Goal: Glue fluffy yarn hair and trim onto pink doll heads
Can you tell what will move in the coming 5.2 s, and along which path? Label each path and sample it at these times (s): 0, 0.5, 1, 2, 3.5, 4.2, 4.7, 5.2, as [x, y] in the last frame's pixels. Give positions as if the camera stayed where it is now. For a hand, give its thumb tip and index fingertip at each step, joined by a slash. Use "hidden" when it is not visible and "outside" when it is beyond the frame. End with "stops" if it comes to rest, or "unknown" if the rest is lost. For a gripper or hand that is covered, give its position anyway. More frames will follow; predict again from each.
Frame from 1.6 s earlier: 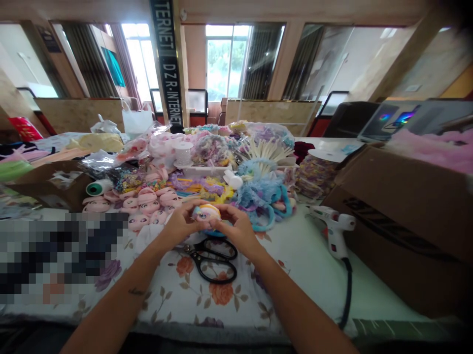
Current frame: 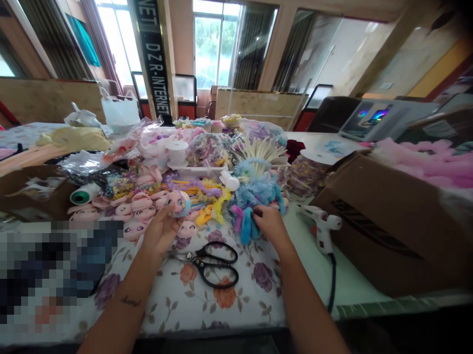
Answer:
pink doll head with striped yarn hair: [179, 205] [180, 204] [185, 207] [186, 210] hidden [196, 236] stops
pastel fluffy yarn braid: hidden hidden hidden [216, 112] [243, 199] [247, 199] [245, 213] [241, 233]
left hand: [175, 203]/[173, 198] [176, 204]/[174, 200] [179, 206]/[177, 199] [183, 207]/[181, 198] unknown
right hand: [256, 214]/[250, 213] [244, 224]/[235, 215] [243, 204]/[242, 203] [222, 109]/[225, 113] [259, 203]/[262, 203] [263, 206]/[262, 199] [260, 215]/[262, 213] [257, 225]/[260, 223]

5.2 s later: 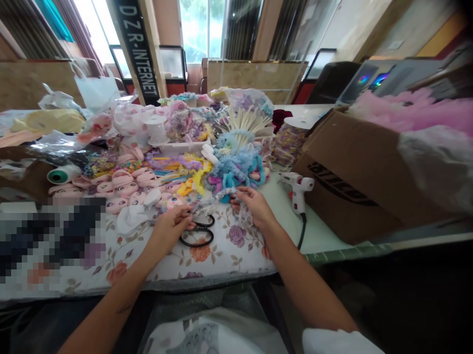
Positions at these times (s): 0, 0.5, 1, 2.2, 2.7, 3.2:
black-handled scissors: [194, 229] [194, 229] [198, 231] [242, 251] [238, 249] [238, 248]
left hand: [195, 219]/[194, 209] [180, 216]/[182, 213] [195, 219]/[196, 222] [189, 215]/[195, 217] stops
right hand: [233, 190]/[237, 189] [243, 198]/[247, 193] [205, 235]/[201, 236] [233, 258]/[243, 257] [221, 230]/[233, 260] [219, 231]/[233, 260]

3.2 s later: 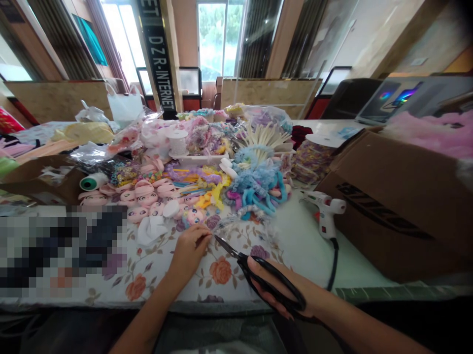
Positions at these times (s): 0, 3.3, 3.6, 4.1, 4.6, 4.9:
pink doll head with striped yarn hair: [193, 216] [193, 216] [193, 216] [196, 218] [193, 221] [177, 200]
black-handled scissors: [262, 274] [207, 274] [173, 262] [183, 263] stops
left hand: [210, 234]/[214, 237] [71, 133]/[64, 124] [180, 203]/[184, 198] [197, 231]/[199, 212] [190, 231]/[201, 212] [183, 207]/[183, 190]
right hand: [244, 254]/[259, 289] [212, 284]/[212, 267] [178, 270]/[182, 260] [188, 273]/[190, 259] stops

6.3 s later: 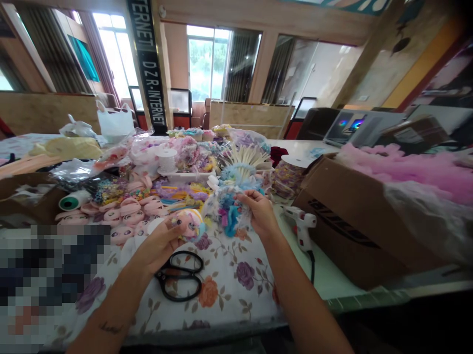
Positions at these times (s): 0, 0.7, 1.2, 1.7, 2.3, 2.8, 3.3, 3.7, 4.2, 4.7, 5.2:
pink doll head with striped yarn hair: [190, 225] [199, 226] [197, 226] [198, 228] [199, 229] [192, 215] [199, 217] [197, 215] [200, 216] stops
pastel fluffy yarn braid: [228, 193] [212, 207] [214, 206] [210, 207] [213, 204] [216, 198] [208, 201] [200, 203] [195, 205] stops
left hand: [189, 221]/[188, 223] [202, 227]/[203, 221] [196, 224]/[194, 232] [201, 229]/[200, 218] [202, 231]/[199, 214] [192, 215]/[192, 207] [197, 222]/[184, 208] [196, 220]/[176, 196] [196, 220]/[187, 207] [193, 219]/[183, 202] [191, 219]/[182, 203]
right hand: [237, 195]/[244, 196] [220, 214]/[219, 209] [228, 202]/[222, 202] [216, 215]/[216, 215] [222, 211]/[223, 212] [225, 207]/[228, 211] [220, 212]/[222, 212] [217, 215]/[220, 215] [216, 216]/[219, 215] [214, 218]/[216, 219] [213, 217]/[218, 220]

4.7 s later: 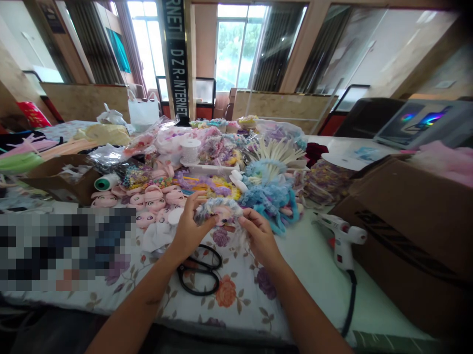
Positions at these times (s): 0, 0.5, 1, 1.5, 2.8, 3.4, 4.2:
right hand: [239, 217]/[241, 219] [239, 216]/[243, 219] [240, 216]/[242, 219] [236, 218]/[239, 223] [231, 217]/[236, 227] [235, 217]/[237, 210] [230, 220]/[233, 214]

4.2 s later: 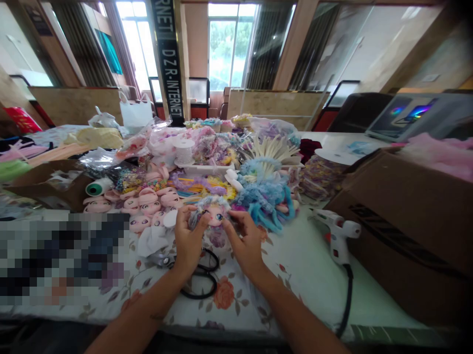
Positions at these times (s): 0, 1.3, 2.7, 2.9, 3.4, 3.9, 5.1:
right hand: [225, 221]/[228, 214] [226, 220]/[235, 211] [236, 213]/[234, 212] [235, 214]/[236, 211] [231, 217]/[229, 214] [223, 218]/[228, 214] [223, 219]/[232, 218]

